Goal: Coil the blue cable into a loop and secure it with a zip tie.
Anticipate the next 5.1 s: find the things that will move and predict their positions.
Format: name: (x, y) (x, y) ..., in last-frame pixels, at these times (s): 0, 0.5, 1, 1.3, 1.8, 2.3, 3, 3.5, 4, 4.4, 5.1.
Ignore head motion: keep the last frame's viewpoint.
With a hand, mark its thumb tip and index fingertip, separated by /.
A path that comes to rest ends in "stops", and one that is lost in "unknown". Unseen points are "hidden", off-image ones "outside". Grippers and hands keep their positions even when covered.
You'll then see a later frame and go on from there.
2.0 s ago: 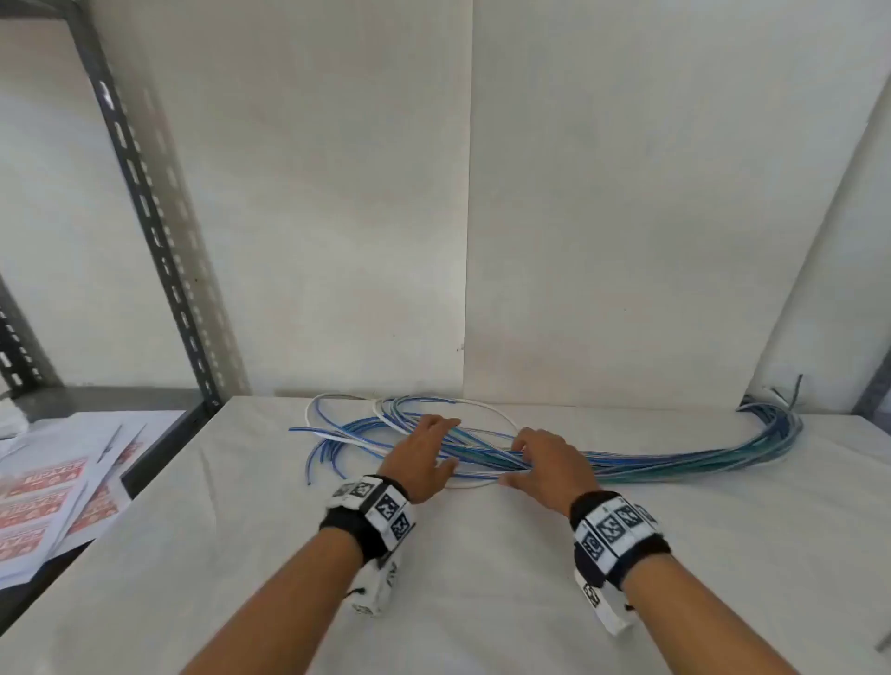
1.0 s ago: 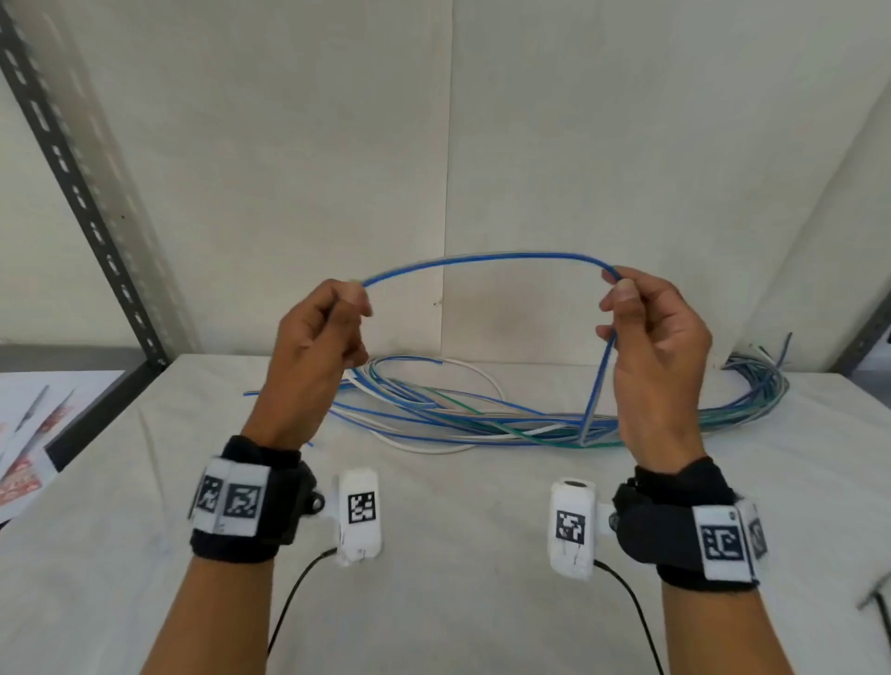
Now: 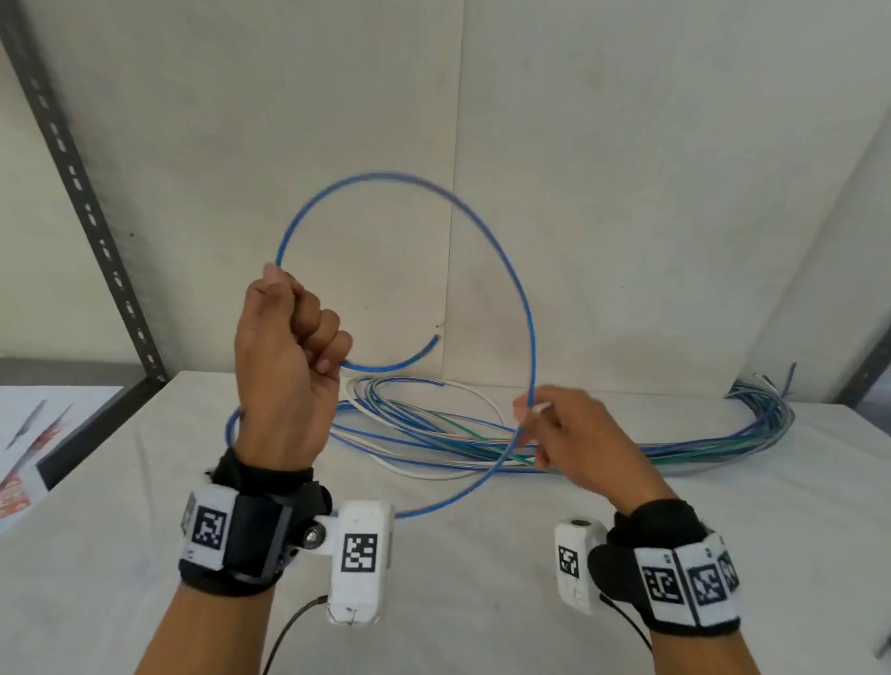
blue cable: (526, 309) (486, 397) (488, 393) (503, 375) (482, 366) (473, 399) (471, 366) (453, 398) (471, 411) (428, 356) (449, 353)
left hand: (277, 270)/(290, 305) (382, 309)/(392, 342) (405, 318)/(419, 344) (441, 331)/(456, 337) (439, 350)/(458, 339) (471, 397)/(482, 402) (447, 363)/(458, 356) (435, 332)/(459, 378) (457, 348)/(451, 404) (378, 306)/(388, 347) (401, 324)/(418, 357)
right hand: (519, 413)/(514, 414) (500, 361)/(498, 353) (485, 363)/(499, 366) (531, 346)/(537, 324) (511, 366)/(486, 355) (493, 376)/(484, 337) (514, 352)/(505, 346) (486, 380)/(476, 359) (479, 393)/(465, 373) (475, 372)/(472, 366) (485, 363)/(482, 350)

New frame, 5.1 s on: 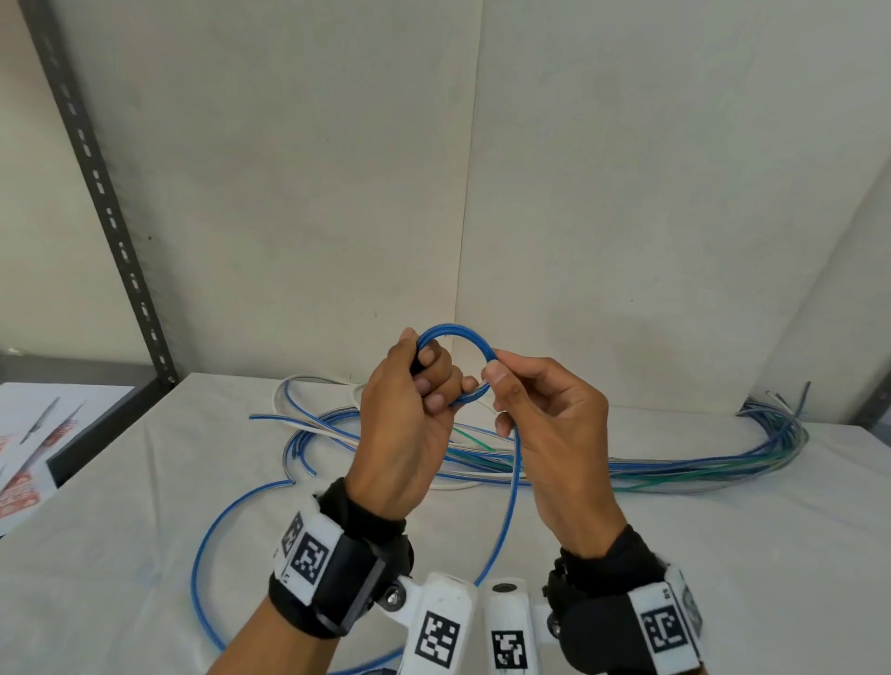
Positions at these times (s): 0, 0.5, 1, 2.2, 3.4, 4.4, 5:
blue cable: (459, 362) (490, 433) (448, 366) (442, 370) (478, 371) (473, 422) (420, 358)
left hand: (412, 332)/(429, 366) (477, 379)/(464, 426) (406, 328)/(408, 359) (402, 319)/(408, 363) (457, 362)/(457, 350) (458, 342)/(471, 404) (373, 307)/(381, 349)
right hand: (496, 373)/(492, 360) (503, 413)/(495, 406) (488, 377)/(490, 378) (487, 382)/(488, 387) (525, 359)/(522, 363) (495, 392)/(478, 377) (464, 385)/(463, 380)

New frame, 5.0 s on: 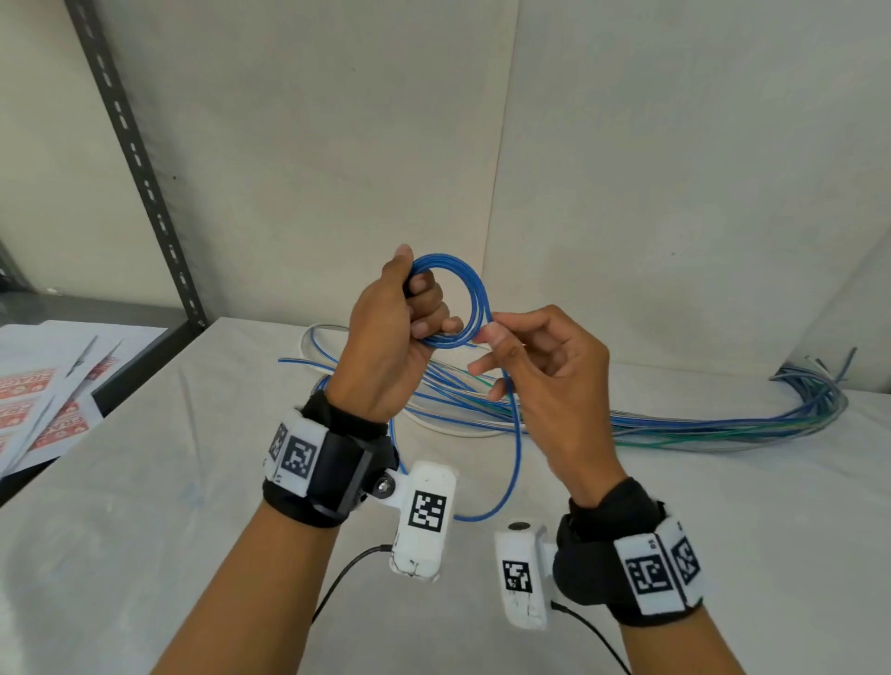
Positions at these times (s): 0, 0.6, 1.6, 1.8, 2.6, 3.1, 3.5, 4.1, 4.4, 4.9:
blue cable: (454, 299) (486, 314) (469, 297) (492, 300) (499, 339) (474, 293) (498, 297) (507, 362) (507, 349) (507, 360)
left hand: (407, 245)/(415, 287) (447, 266)/(477, 304) (422, 256)/(435, 292) (444, 265)/(461, 300) (482, 274)/(466, 327) (413, 236)/(431, 291) (442, 245)/(480, 294) (513, 299)/(477, 346) (503, 294)/(473, 336) (500, 329)/(521, 356)
right hand: (500, 328)/(498, 324) (530, 319)/(535, 311) (506, 324)/(512, 312) (522, 315)/(534, 311) (553, 326)/(542, 311) (504, 324)/(519, 318) (535, 314)/(548, 308) (553, 320)/(550, 310) (533, 334)/(539, 312) (574, 314)/(566, 298)

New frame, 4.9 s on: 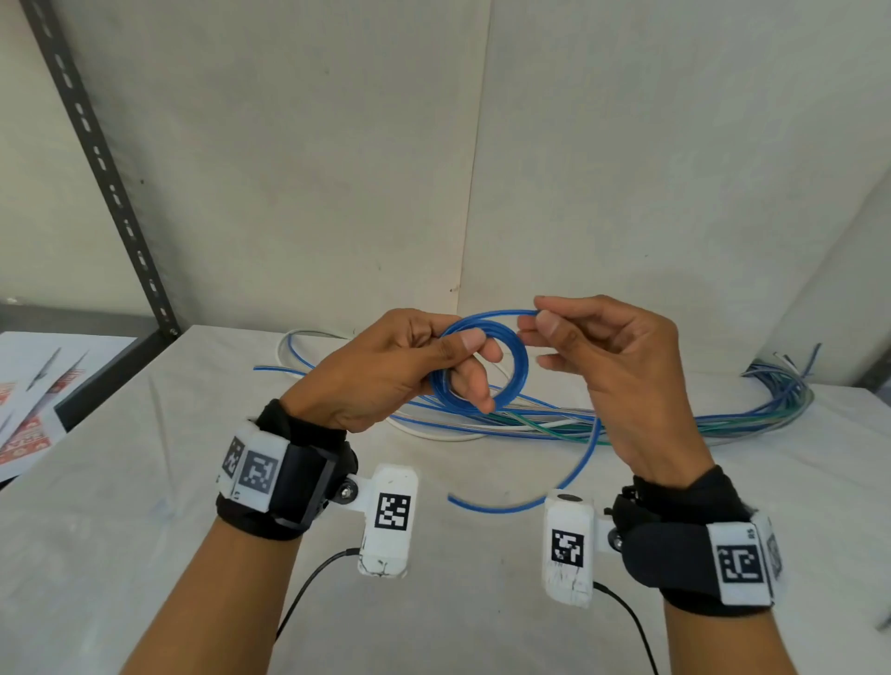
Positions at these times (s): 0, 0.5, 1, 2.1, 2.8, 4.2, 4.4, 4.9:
blue cable: (483, 363) (466, 339) (478, 321) (457, 358) (454, 319) (475, 350) (478, 375) (450, 308)
left hand: (475, 333)/(497, 359) (459, 308)/(484, 327) (459, 319)/(493, 299) (454, 288)/(429, 340) (419, 262)/(414, 313) (450, 291)/(463, 346) (482, 308)/(463, 357) (409, 258)/(409, 307)
right hand: (548, 317)/(540, 300) (536, 307)/(531, 301) (524, 317)/(527, 301) (487, 340)/(487, 324) (490, 325)/(495, 308) (510, 333)/(515, 316) (502, 345)/(499, 328) (488, 330)/(496, 313)

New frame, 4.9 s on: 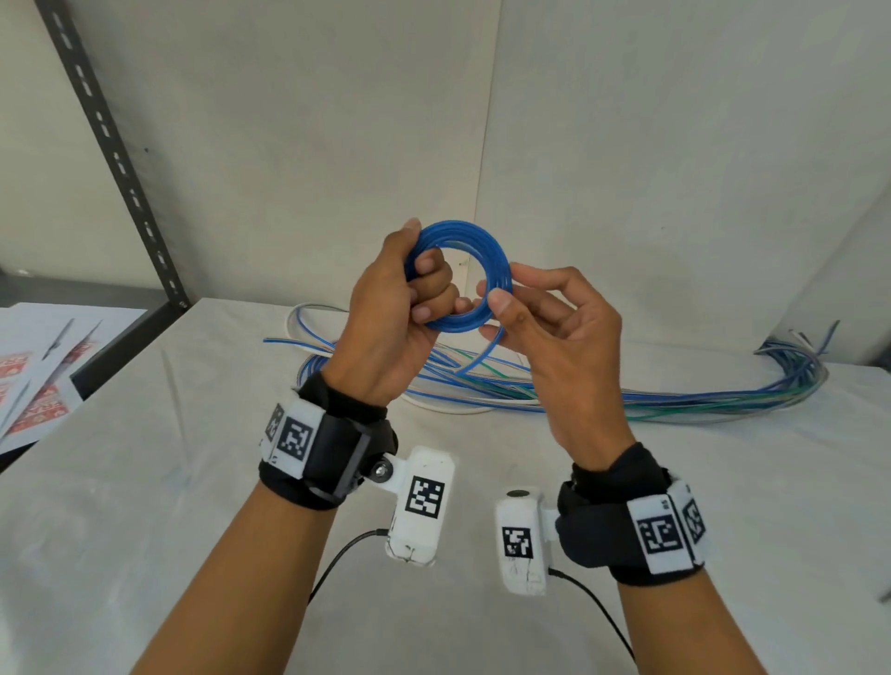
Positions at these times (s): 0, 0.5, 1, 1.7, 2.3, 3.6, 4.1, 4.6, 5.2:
blue cable: (462, 276) (491, 343) (463, 282) (487, 342) (477, 319) (775, 554) (676, 492) (546, 410) (430, 358)
black zip tie: hidden hidden hidden hidden hidden hidden outside (601, 371) (430, 331)
left hand: (420, 225)/(421, 273) (483, 270)/(477, 333) (421, 233)/(431, 279) (483, 267)/(474, 328) (463, 253)/(457, 306) (798, 494)/(785, 531) (688, 433)/(673, 467) (542, 364)/(535, 392) (413, 316)/(418, 332)
right hand: (500, 299)/(509, 282) (519, 315)/(513, 297) (504, 297)/(515, 283) (516, 319)/(512, 295) (497, 314)/(520, 284) outside outside (592, 370)/(589, 367) (448, 347)/(448, 338)

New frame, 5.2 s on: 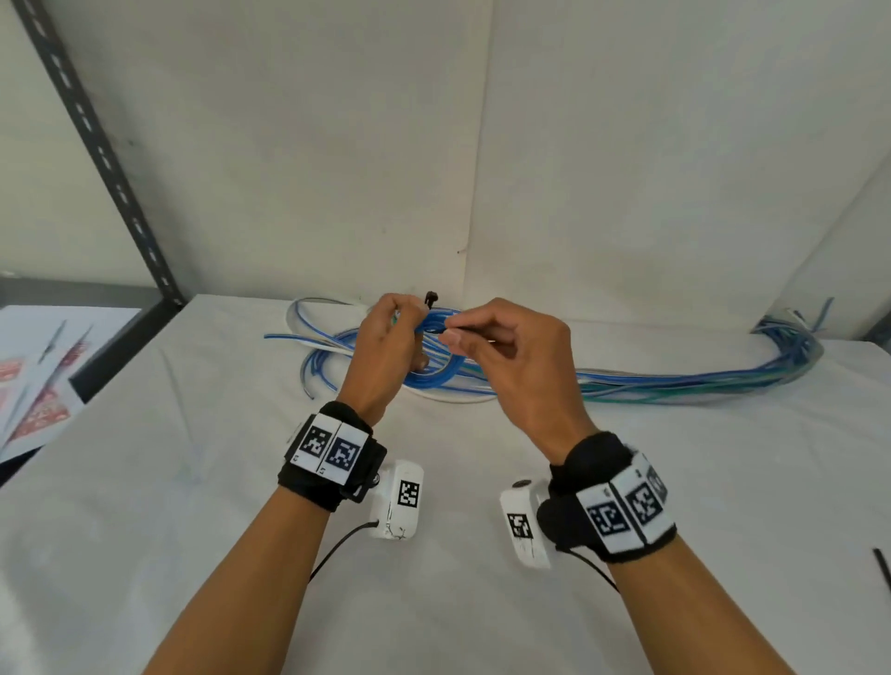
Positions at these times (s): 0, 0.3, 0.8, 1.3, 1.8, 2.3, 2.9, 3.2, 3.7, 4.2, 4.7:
blue cable: (436, 349) (432, 346) (434, 354) (438, 356) (439, 360) (443, 361) (472, 370) (487, 383) (487, 384) (479, 397) (484, 410)
black zip tie: (437, 323) (457, 332) (440, 335) (444, 337) (446, 337) (451, 338) (478, 345) (494, 335) (505, 314) (503, 321) (508, 340)
left hand: (417, 307)/(424, 324) (423, 298)/(427, 314) (436, 302)/(441, 317) (438, 307)/(446, 322) (441, 302)/(448, 320) (443, 308)/(450, 325) (466, 321)/(467, 337) (476, 331)/(479, 349) (492, 325)/(481, 356) (497, 334)/(480, 367) (501, 354)/(485, 382)
right hand: (456, 338)/(455, 329) (478, 307)/(454, 329) (459, 329)/(447, 366) (462, 330)/(451, 366) (465, 328)/(455, 365) (467, 329)/(458, 366) (489, 308)/(490, 326) (506, 305)/(496, 303) (533, 264)/(523, 270) (527, 275)/(518, 279) (527, 305)/(520, 302)

